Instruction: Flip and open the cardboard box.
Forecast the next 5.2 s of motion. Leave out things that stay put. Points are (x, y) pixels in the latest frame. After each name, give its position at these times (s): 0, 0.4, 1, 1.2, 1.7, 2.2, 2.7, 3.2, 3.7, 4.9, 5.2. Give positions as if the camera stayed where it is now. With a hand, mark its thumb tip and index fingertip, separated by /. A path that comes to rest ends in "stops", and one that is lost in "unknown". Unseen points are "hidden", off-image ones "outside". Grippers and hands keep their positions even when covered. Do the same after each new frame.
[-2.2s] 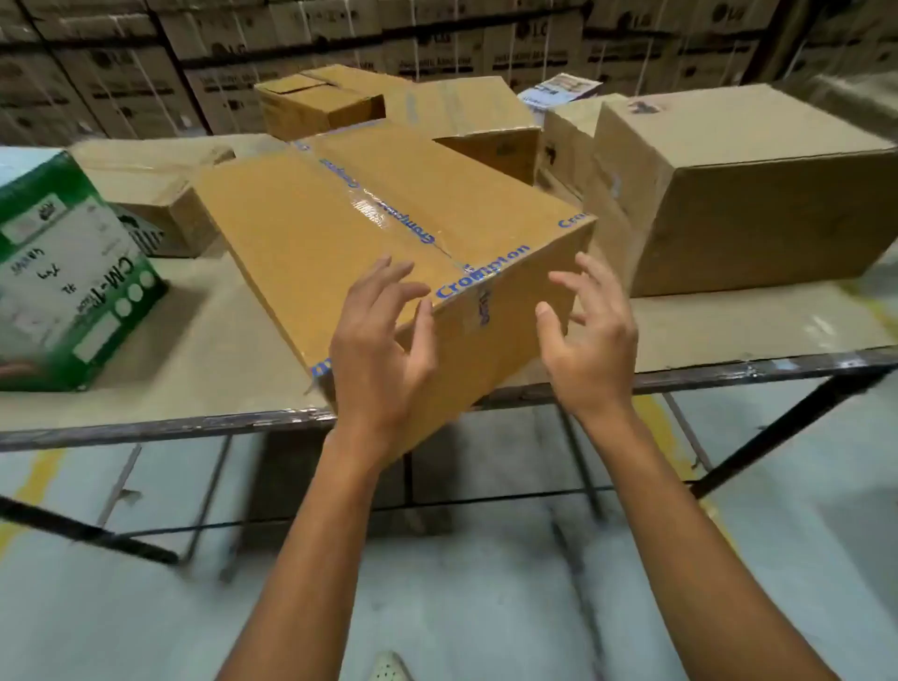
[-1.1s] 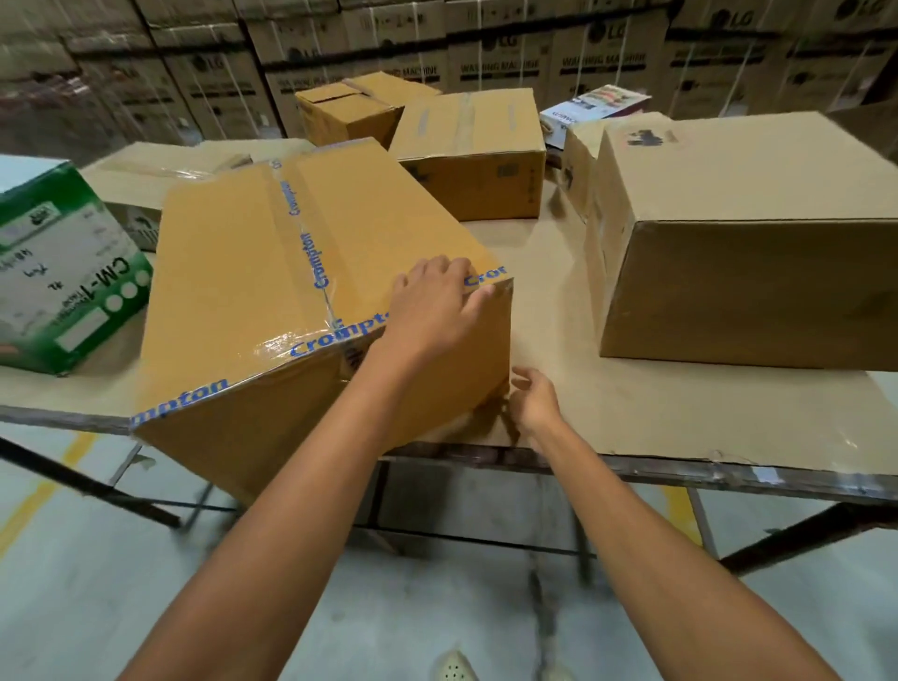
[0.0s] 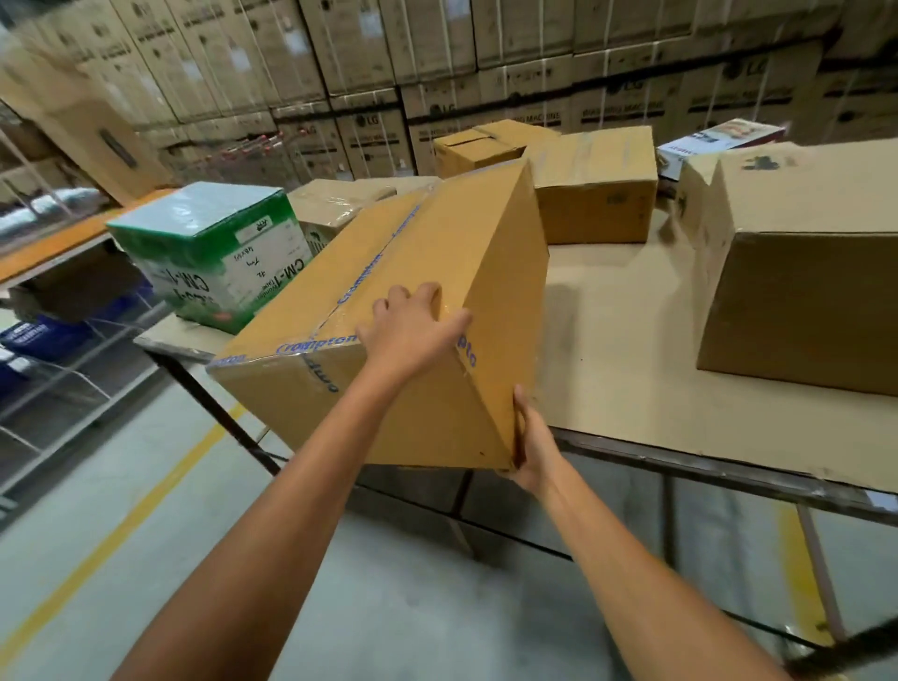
yellow-brown Crompton cardboard box: (407, 316) (355, 284) (427, 286) (427, 281) (382, 269) (318, 288) (329, 296) (325, 298) (309, 297) (357, 306) (365, 308)
left hand: (464, 313)/(437, 293) (276, 189)/(294, 222) (332, 211)/(359, 226) (336, 215)/(354, 213) (288, 190)/(306, 182) (224, 262)/(240, 260) (250, 312)/(277, 325) (306, 312)/(324, 288) (291, 250)/(297, 263) (256, 259)/(253, 253) (296, 280)/(308, 289)
right hand: (516, 386)/(480, 400) (446, 278)/(450, 288) (501, 194)/(508, 195) (498, 187)/(524, 170) (367, 170)/(394, 122) (267, 198)/(329, 197) (260, 285)/(314, 266) (334, 278)/(348, 270) (337, 282)/(356, 298) (319, 290)/(374, 273) (320, 288)/(374, 273)

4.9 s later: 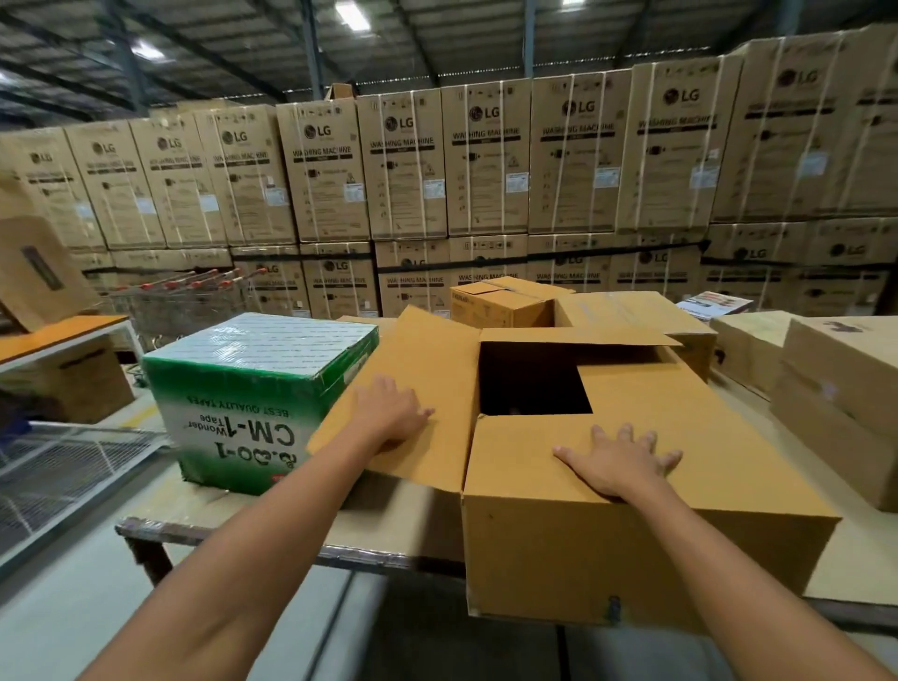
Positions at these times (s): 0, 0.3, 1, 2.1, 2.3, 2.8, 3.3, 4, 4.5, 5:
yellow-brown Crompton cardboard box: (603, 463) (615, 466) (591, 454) (569, 385) (565, 386) (571, 422) (572, 425) (565, 425) (583, 478) (585, 482)
left hand: (433, 407)/(406, 399) (481, 432)/(476, 442) (498, 384)/(476, 350) (512, 323)/(495, 325) (517, 335)/(494, 335) (511, 348)/(489, 347) (513, 350)/(490, 351) (499, 350)/(485, 325) (493, 394)/(473, 380) (527, 410)/(513, 412)
right hand: (558, 445)/(595, 423) (556, 442)/(594, 422) (597, 394)/(620, 362) (619, 324)/(635, 331) (618, 327)/(634, 336) (625, 333)/(643, 350) (617, 337)/(646, 355) (620, 329)/(637, 332) (630, 378)/(649, 380) (642, 418)/(662, 415)

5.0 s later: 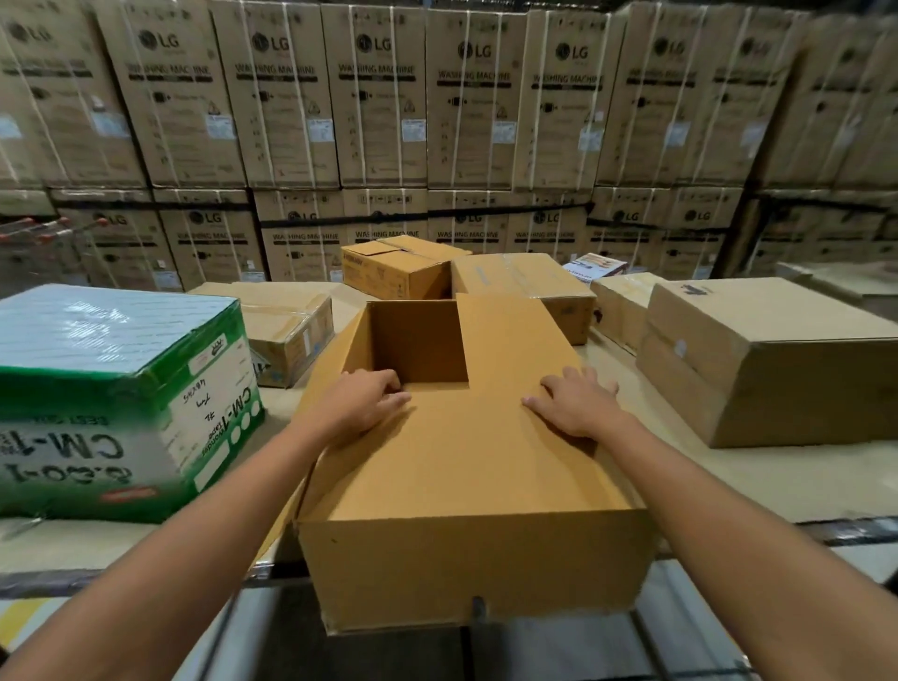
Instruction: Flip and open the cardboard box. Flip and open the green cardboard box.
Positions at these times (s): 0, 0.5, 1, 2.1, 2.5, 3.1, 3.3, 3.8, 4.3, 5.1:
yellow-brown Crompton cardboard box: (470, 463) (467, 455) (455, 452) (446, 452) (443, 452) (446, 447) (446, 454) (461, 443) (464, 438) (481, 425)
left hand: (409, 393)/(396, 395) (405, 289)/(378, 337) (451, 470)/(423, 472) (498, 551)/(465, 508) (492, 557)/(480, 513) (511, 562)/(475, 523) (524, 554)/(467, 525) (383, 448)/(353, 462) (420, 520)/(375, 481) outside
right hand: (525, 393)/(545, 387) (646, 298)/(630, 320) (753, 416)/(690, 423) (528, 473)/(506, 423) (697, 369)/(686, 309) (623, 549)/(633, 487) (627, 548)/(637, 505) (576, 512)/(596, 490) (582, 530)/(597, 482) outside

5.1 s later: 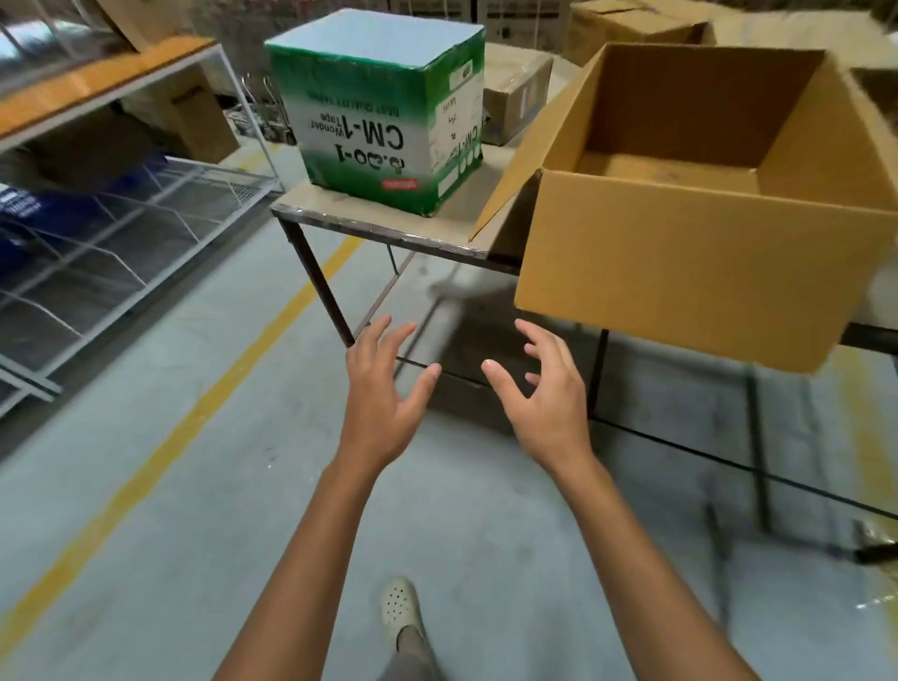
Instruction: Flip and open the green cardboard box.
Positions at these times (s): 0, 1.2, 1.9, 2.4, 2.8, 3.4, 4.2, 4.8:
green and white CM-1 tape box: (382, 110) (382, 110) (377, 114) (378, 109) (358, 96) (338, 121) (347, 129) (372, 133)
left hand: (434, 364)/(416, 324) (312, 148)/(303, 121) (378, 45)/(375, 38) (379, 48)/(382, 42) (351, 49)/(350, 33) (304, 108)/(286, 95) (339, 82)/(308, 72) (311, 80)/(319, 66)
right hand: (491, 360)/(515, 321) (338, 131)/(359, 121) (396, 47)/(444, 32) (418, 48)/(459, 44) (395, 55)/(451, 56) (360, 122)/(426, 98) (371, 85)/(385, 89) (379, 76)/(416, 70)

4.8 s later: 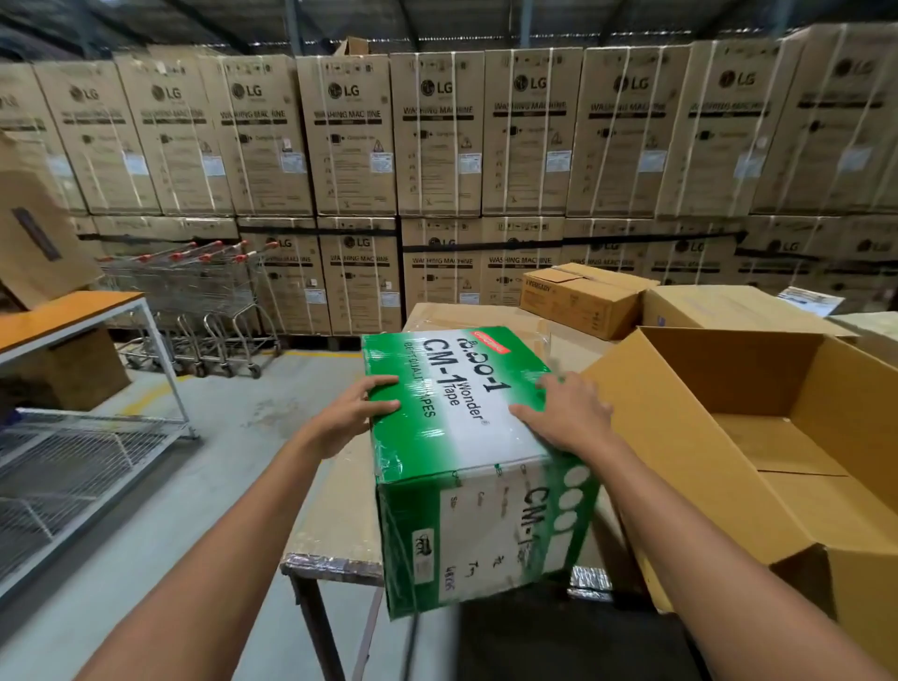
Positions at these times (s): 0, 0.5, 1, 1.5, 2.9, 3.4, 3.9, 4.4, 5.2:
green and white CM-1 tape box: (474, 456) (474, 457) (468, 436) (454, 445) (443, 458) (435, 456) (433, 455) (422, 409) (426, 417)
left hand: (400, 406)/(401, 384) (406, 389)/(405, 379) (380, 384)/(371, 381) (368, 374)/(385, 379) (412, 378)/(405, 383) (353, 394)/(332, 381) (357, 377)/(357, 328) (367, 284)/(364, 265) (386, 307)/(375, 321)
right hand: (509, 405)/(538, 387) (511, 403)/(555, 395) (520, 348)/(533, 344) (393, 385)/(391, 382) (447, 425)/(450, 430) (440, 421)/(451, 436) (439, 390)/(449, 353) (473, 295)/(473, 261) (439, 328)/(454, 323)

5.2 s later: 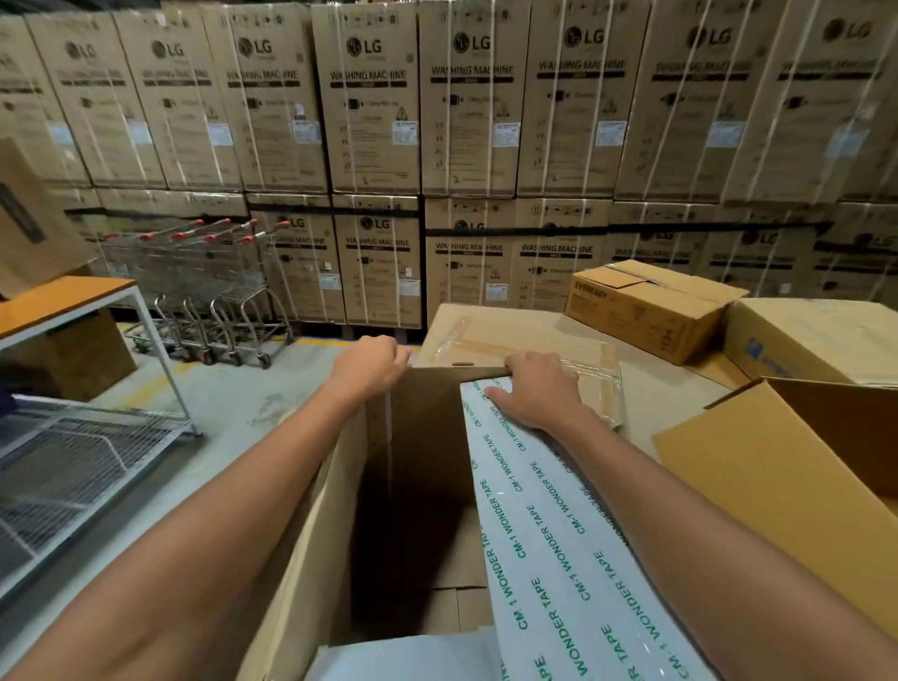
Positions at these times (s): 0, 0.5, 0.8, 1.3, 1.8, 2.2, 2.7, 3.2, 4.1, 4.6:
green and white CM-1 tape box: (463, 534) (484, 554) (476, 560) (455, 552) (436, 561) (454, 583) (446, 562) (475, 550) (497, 530) (497, 530)
left hand: (407, 348)/(390, 366) (403, 409)/(385, 373) (383, 452)/(364, 435) (482, 560)/(439, 553) (437, 427)/(415, 456) outside/(497, 674) outside/(357, 625) outside/(348, 633) outside outside
right hand: (485, 386)/(505, 374) (487, 446)/(491, 414) (593, 362)/(575, 338) (669, 523)/(683, 545) (671, 531)/(630, 538) outside outside/(605, 626) outside/(605, 622) outside outside

